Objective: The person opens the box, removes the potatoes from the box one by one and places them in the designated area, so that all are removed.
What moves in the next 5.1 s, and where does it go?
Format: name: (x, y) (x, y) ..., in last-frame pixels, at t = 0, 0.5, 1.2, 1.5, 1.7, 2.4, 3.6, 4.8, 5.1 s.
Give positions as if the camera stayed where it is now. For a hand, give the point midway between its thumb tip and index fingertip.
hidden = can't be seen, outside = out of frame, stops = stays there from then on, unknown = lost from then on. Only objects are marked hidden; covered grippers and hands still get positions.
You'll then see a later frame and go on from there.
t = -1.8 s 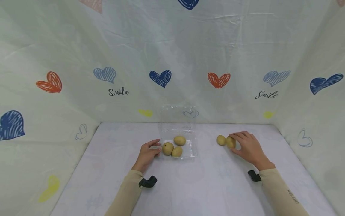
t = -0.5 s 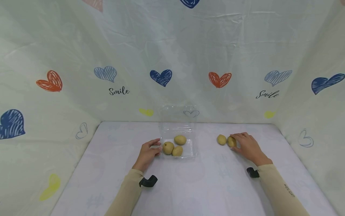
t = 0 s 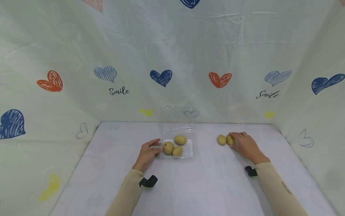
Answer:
right hand: (231, 142) (231, 141) (230, 139) (222, 138) (213, 139) (192, 141) (178, 143) (181, 142) (182, 142)

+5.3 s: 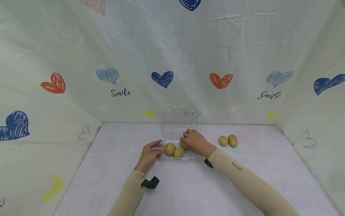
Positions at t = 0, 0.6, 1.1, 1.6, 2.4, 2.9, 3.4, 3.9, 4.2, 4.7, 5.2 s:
oval yellow potato: (184, 143) (185, 145) (185, 144) (190, 141) (206, 141) (220, 142) (232, 142) (240, 141) stops
right hand: (184, 143) (185, 146) (185, 145) (188, 144) (205, 144) (219, 144) (232, 144) (241, 143) stops

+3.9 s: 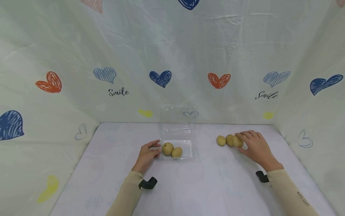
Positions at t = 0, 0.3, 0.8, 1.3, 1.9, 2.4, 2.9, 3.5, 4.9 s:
right hand: (238, 143) (241, 142) (241, 142) (239, 142) (239, 142) (240, 142) (237, 138) (215, 139) (174, 146)

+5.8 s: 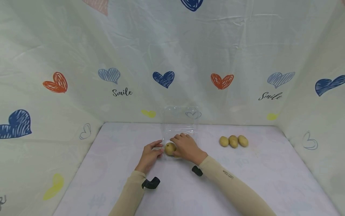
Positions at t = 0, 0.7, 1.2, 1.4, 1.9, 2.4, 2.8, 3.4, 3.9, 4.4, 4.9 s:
round potato with dark spot: (170, 149) (170, 149) (170, 149) (172, 146) (183, 142) (199, 140) (213, 143) (225, 148) (227, 151) stops
right hand: (169, 148) (168, 151) (168, 150) (170, 148) (181, 145) (199, 142) (212, 145) (225, 150) (228, 153) stops

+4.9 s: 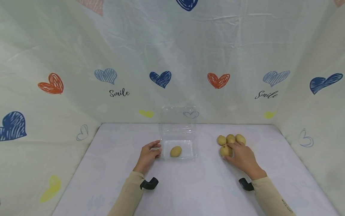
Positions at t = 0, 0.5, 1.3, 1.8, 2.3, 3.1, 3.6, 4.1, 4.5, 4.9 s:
right hand: (226, 153) (226, 152) (226, 152) (225, 152) (220, 147) (195, 145) (184, 147) (180, 148) (176, 150) (175, 153)

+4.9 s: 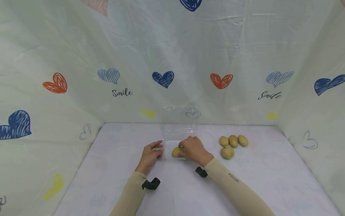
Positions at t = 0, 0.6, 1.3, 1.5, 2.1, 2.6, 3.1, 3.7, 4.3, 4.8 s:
small yellow potato: (177, 152) (177, 152) (177, 150) (181, 147) (192, 146) (207, 146) (218, 147) (228, 150) (237, 152) (243, 154)
right hand: (177, 153) (174, 154) (175, 152) (178, 150) (190, 148) (205, 147) (216, 149) (227, 151) (237, 153) (242, 155)

